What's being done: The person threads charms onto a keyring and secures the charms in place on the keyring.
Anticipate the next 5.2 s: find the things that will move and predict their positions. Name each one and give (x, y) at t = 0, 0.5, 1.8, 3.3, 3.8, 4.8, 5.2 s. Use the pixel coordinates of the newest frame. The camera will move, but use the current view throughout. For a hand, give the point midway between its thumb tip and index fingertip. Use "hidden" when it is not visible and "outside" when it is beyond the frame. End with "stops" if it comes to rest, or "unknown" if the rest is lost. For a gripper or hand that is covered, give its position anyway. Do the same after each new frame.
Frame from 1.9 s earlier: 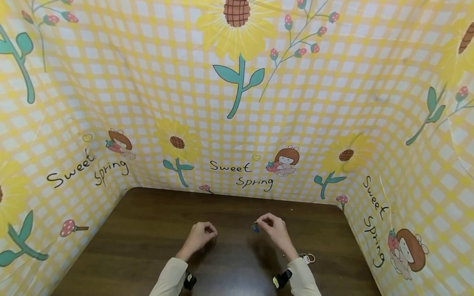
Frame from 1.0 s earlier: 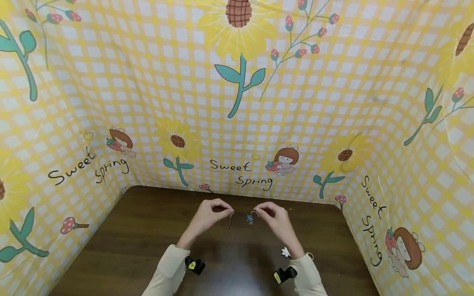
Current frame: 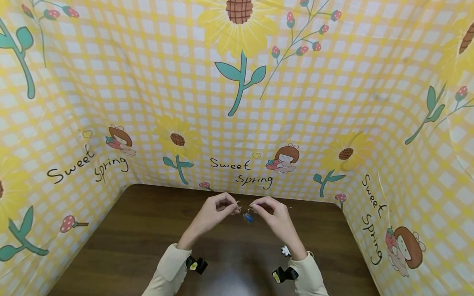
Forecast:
small brass key: (238, 209) (241, 210) (243, 221) (247, 218) (244, 211) (245, 213) (246, 218)
left hand: (230, 205) (232, 207) (234, 210) (238, 212) (234, 209) (236, 212) (238, 213)

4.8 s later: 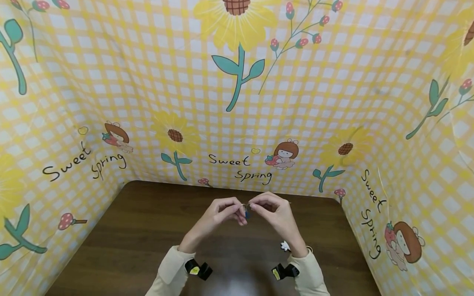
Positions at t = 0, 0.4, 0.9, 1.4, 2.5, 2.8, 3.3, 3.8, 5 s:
small brass key: (244, 210) (245, 216) (245, 216) (245, 217) (248, 221) stops

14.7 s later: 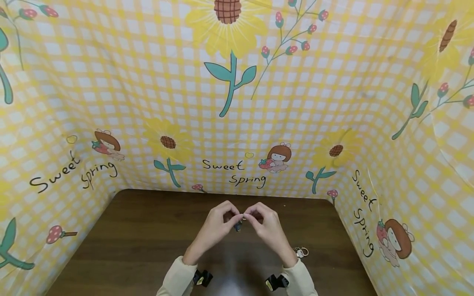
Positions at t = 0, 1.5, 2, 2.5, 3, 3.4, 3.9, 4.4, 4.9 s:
keyring with blue charm: (241, 223) (245, 222) (244, 219) (244, 223) (245, 225) (248, 227) (256, 225) (265, 231) (279, 239)
small brass key: hidden (242, 225) (240, 222) (245, 222) (247, 224) (249, 226) (259, 226) (268, 231) (281, 237)
left hand: (234, 216) (236, 218) (235, 214) (236, 213) (235, 214) (234, 217) (225, 222) (217, 227) (213, 229)
right hand: (237, 214) (241, 211) (241, 210) (240, 211) (240, 212) (243, 214) (251, 215) (261, 222) (273, 229)

